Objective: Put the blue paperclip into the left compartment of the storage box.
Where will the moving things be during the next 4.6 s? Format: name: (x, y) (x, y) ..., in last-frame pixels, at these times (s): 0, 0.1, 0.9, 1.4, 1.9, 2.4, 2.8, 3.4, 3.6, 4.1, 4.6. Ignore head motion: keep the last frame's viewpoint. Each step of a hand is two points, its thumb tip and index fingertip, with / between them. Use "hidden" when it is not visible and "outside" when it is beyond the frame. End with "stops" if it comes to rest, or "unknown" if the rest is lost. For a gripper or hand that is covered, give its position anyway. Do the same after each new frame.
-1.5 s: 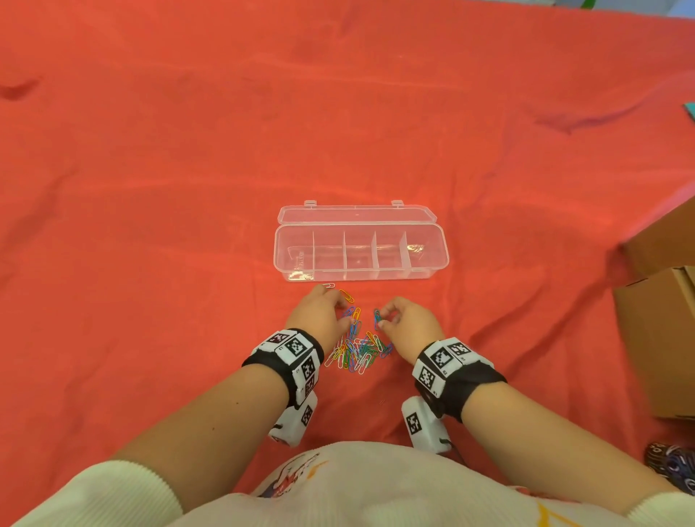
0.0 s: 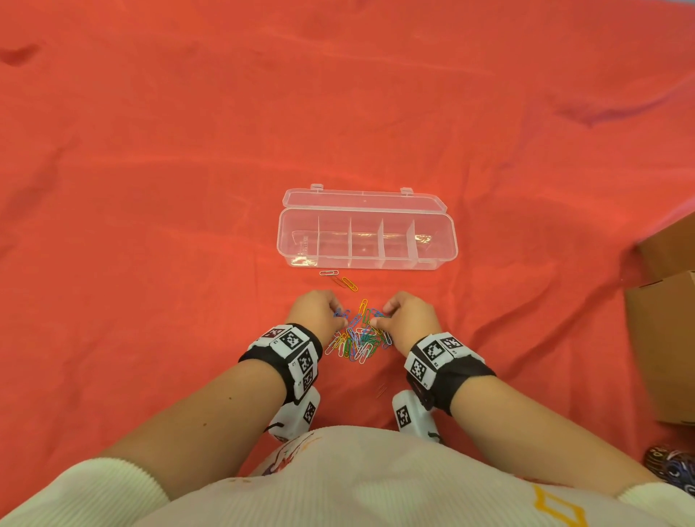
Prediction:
blue paperclip: (341, 314) (342, 316) (322, 320) (314, 329) (296, 319) (284, 238) (295, 240) stops
blue paperclip: (377, 314) (377, 315) hidden hidden hidden (330, 263) (316, 256) (295, 247) stops
left hand: (345, 322)/(341, 315) (344, 322)/(343, 320) (317, 328)/(328, 324) (312, 336)/(319, 331) (297, 329)/(299, 322) (287, 247)/(289, 240) (287, 239)/(298, 226) (300, 336)/(303, 331) (304, 339)/(288, 343) (301, 347)/(297, 343) (294, 341)/(298, 332)
right hand: (371, 320)/(384, 315) (371, 320)/(384, 321) (385, 307)/(386, 303) (362, 328)/(356, 322) (368, 330)/(369, 334) (311, 249)/(317, 254) (310, 232)/(307, 241) (390, 343)/(381, 340) (387, 345)/(396, 344) (382, 350)/(396, 335) (387, 354)/(402, 353)

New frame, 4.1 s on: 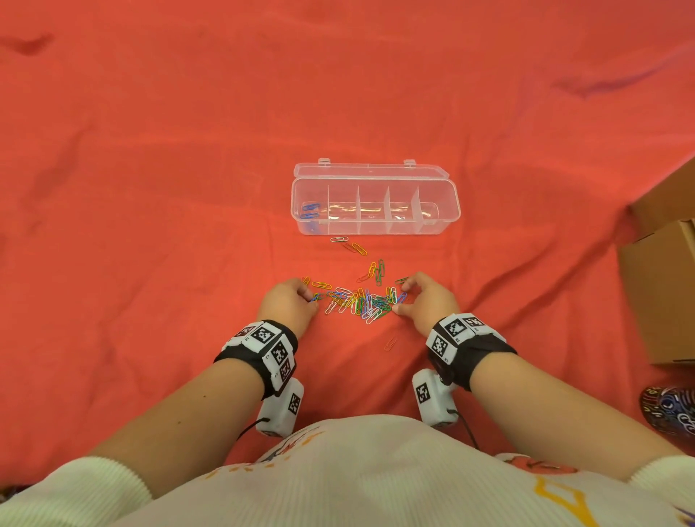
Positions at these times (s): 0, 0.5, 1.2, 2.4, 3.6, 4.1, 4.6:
blue paperclip: (316, 298) (310, 292) (316, 292) (314, 292) (292, 263) hidden hidden
bunch of blue paperclips: (401, 298) hidden hidden hidden (334, 249) (323, 244) (333, 226)
left hand: (317, 306)/(314, 301) (310, 300)/(314, 291) (308, 298)/(325, 283) (311, 289)/(313, 290) (289, 258)/(302, 245) (313, 246)/(313, 246) (297, 247)/(304, 243)
right hand: (393, 307)/(405, 293) (397, 312)/(412, 308) (384, 296)/(374, 290) (338, 297)/(339, 297) (330, 239)/(329, 237) (318, 231)/(320, 231) (329, 216)/(331, 214)

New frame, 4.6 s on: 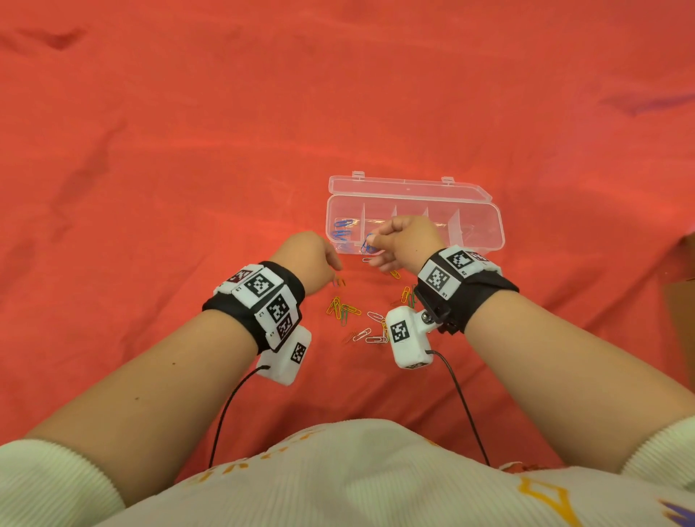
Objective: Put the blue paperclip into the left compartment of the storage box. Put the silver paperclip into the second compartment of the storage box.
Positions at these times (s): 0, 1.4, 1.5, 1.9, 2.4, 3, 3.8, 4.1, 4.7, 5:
bunch of blue paperclips: (369, 248) (342, 230) (342, 230) (342, 230) (342, 230) (342, 230) (342, 230) (342, 230) (342, 230) hidden
blue paperclip: hidden hidden hidden hidden (368, 332) (354, 331) (348, 336) (346, 336) (356, 296) (347, 235)
blue paperclip: hidden hidden hidden (397, 327) (397, 327) (397, 327) (396, 322) (392, 324) (389, 296) (369, 240)
left hand: (334, 271)/(340, 266) (370, 338)/(386, 316) (381, 351)/(400, 332) (374, 340)/(369, 336) (363, 339)/(365, 329) (346, 335)/(352, 329) (344, 340)/(342, 335) (339, 339)/(341, 337) (353, 301)/(359, 291) (339, 243)/(347, 238)
right hand: (368, 240)/(372, 239) (420, 336)/(423, 318) (417, 346)/(417, 322) (418, 343)/(422, 337) (424, 351)/(426, 345) (415, 343)/(427, 344) (392, 325)/(403, 310) (394, 329)/(404, 331) (390, 301)/(391, 297) (377, 245)/(372, 240)

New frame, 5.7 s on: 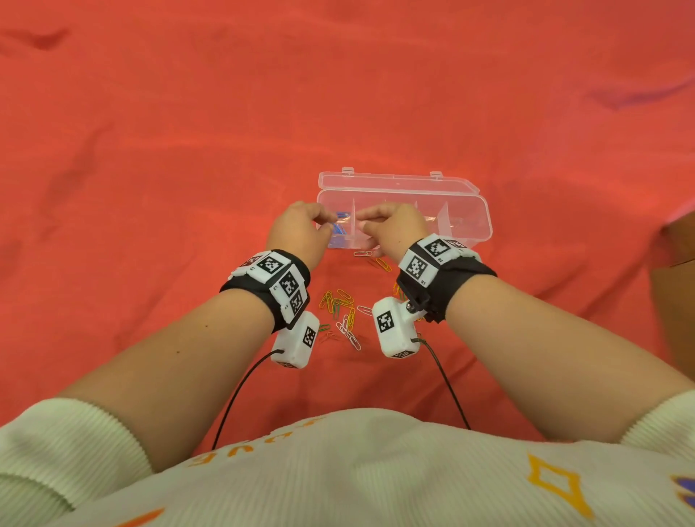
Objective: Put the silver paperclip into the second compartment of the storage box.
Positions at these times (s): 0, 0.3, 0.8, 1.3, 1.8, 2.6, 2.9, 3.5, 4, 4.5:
silver paperclip: hidden hidden hidden (382, 326) (385, 334) (371, 316) (366, 259) (366, 217) stops
silver paperclip: hidden (419, 312) (419, 312) (427, 324) (424, 331) (426, 316) (400, 272) (382, 221) (366, 230) (366, 230)
left hand: (328, 223)/(335, 218) (352, 277)/(365, 272) (387, 346)/(400, 333) (354, 341)/(368, 342) (393, 346)/(382, 330) (363, 320)/(368, 315) (358, 258)/(364, 253) (361, 214)/(364, 214) (353, 239)/(357, 235) (364, 308)/(365, 303)
right hand: (363, 225)/(354, 218) (413, 274)/(402, 267) (411, 335)/(416, 304) (428, 327)/(428, 327) (429, 336)/(431, 328) (431, 323)/(436, 327) (408, 275)/(404, 274) (392, 224)/(388, 222) (380, 241)/(369, 242) (382, 269)/(375, 259)

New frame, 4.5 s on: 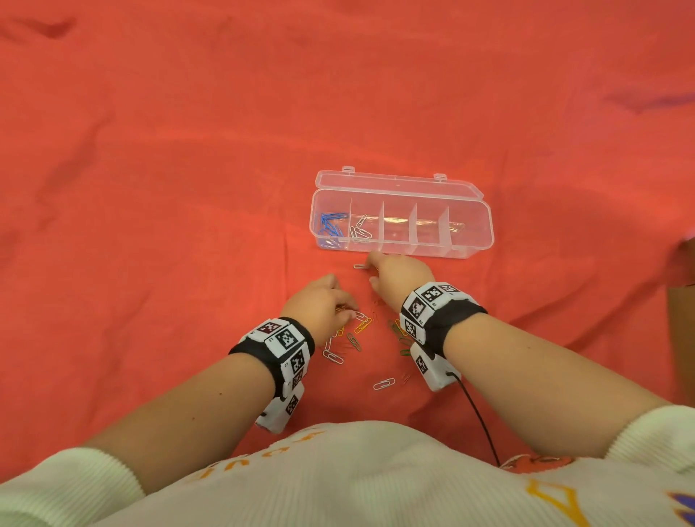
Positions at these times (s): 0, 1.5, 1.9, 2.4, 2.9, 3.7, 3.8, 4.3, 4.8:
silver paperclip: (362, 266) (367, 224) hidden hidden hidden hidden hidden hidden hidden
silver paperclip: (383, 384) (383, 384) (383, 384) (383, 383) (380, 382) (354, 344) (352, 344) (347, 340) (361, 330)
left hand: (355, 313)/(357, 308) (351, 229)/(356, 223) (335, 322)/(337, 312) (331, 345)/(328, 341) (328, 350)/(329, 348) (338, 364)/(331, 357) (338, 364)/(332, 358) (322, 364)/(323, 362) (324, 346)/(325, 345)
right hand: (376, 274)/(370, 263) (385, 220)/(388, 235) (377, 330)/(383, 325) (384, 392)/(382, 374) (387, 383)/(386, 385) (349, 346)/(348, 344) (347, 349)/(347, 343) (346, 347)/(350, 347) (367, 336)/(365, 334)

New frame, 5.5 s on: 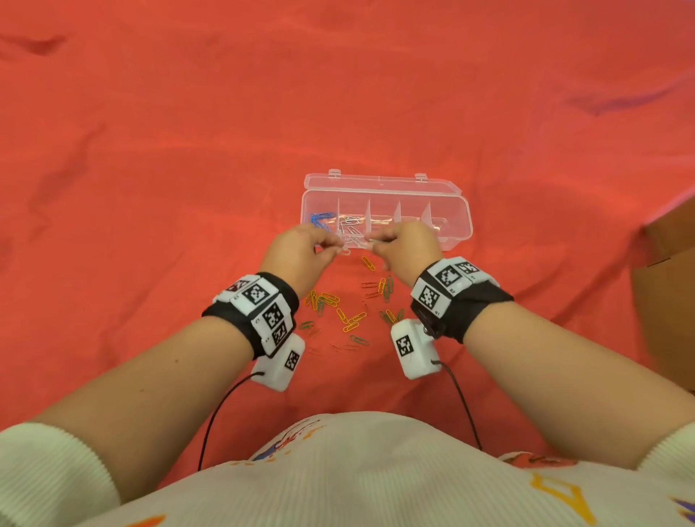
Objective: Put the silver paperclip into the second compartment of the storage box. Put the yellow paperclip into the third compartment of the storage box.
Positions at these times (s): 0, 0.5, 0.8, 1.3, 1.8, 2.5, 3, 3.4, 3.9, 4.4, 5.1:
silver paperclip: (367, 240) (361, 214) (362, 214) hidden hidden hidden hidden hidden hidden hidden hidden
silver paperclip: (344, 250) (353, 216) (352, 217) hidden hidden hidden hidden hidden hidden hidden hidden
yellow paperclip: hidden hidden hidden (330, 300) (330, 300) (329, 301) (333, 285) (369, 244) (378, 237) (386, 231) (386, 231)
left hand: (340, 246)/(343, 241) (355, 206)/(353, 209) (351, 210)/(351, 213) (330, 289)/(327, 285) (329, 304)/(321, 288) (334, 305)/(328, 301) (335, 292)/(335, 287) (370, 246)/(369, 242) (385, 219)/(386, 213) (358, 279)/(362, 275) (352, 327)/(343, 314)
right hand: (372, 240)/(366, 235) (362, 212)/(365, 210) (366, 212)/(365, 210) (391, 221)/(379, 224) (396, 224)/(390, 227) (383, 224)/(389, 221) (380, 216)/(372, 216) (390, 324)/(400, 313) (395, 332)/(398, 325) (404, 317)/(397, 317) (397, 318)/(398, 317)

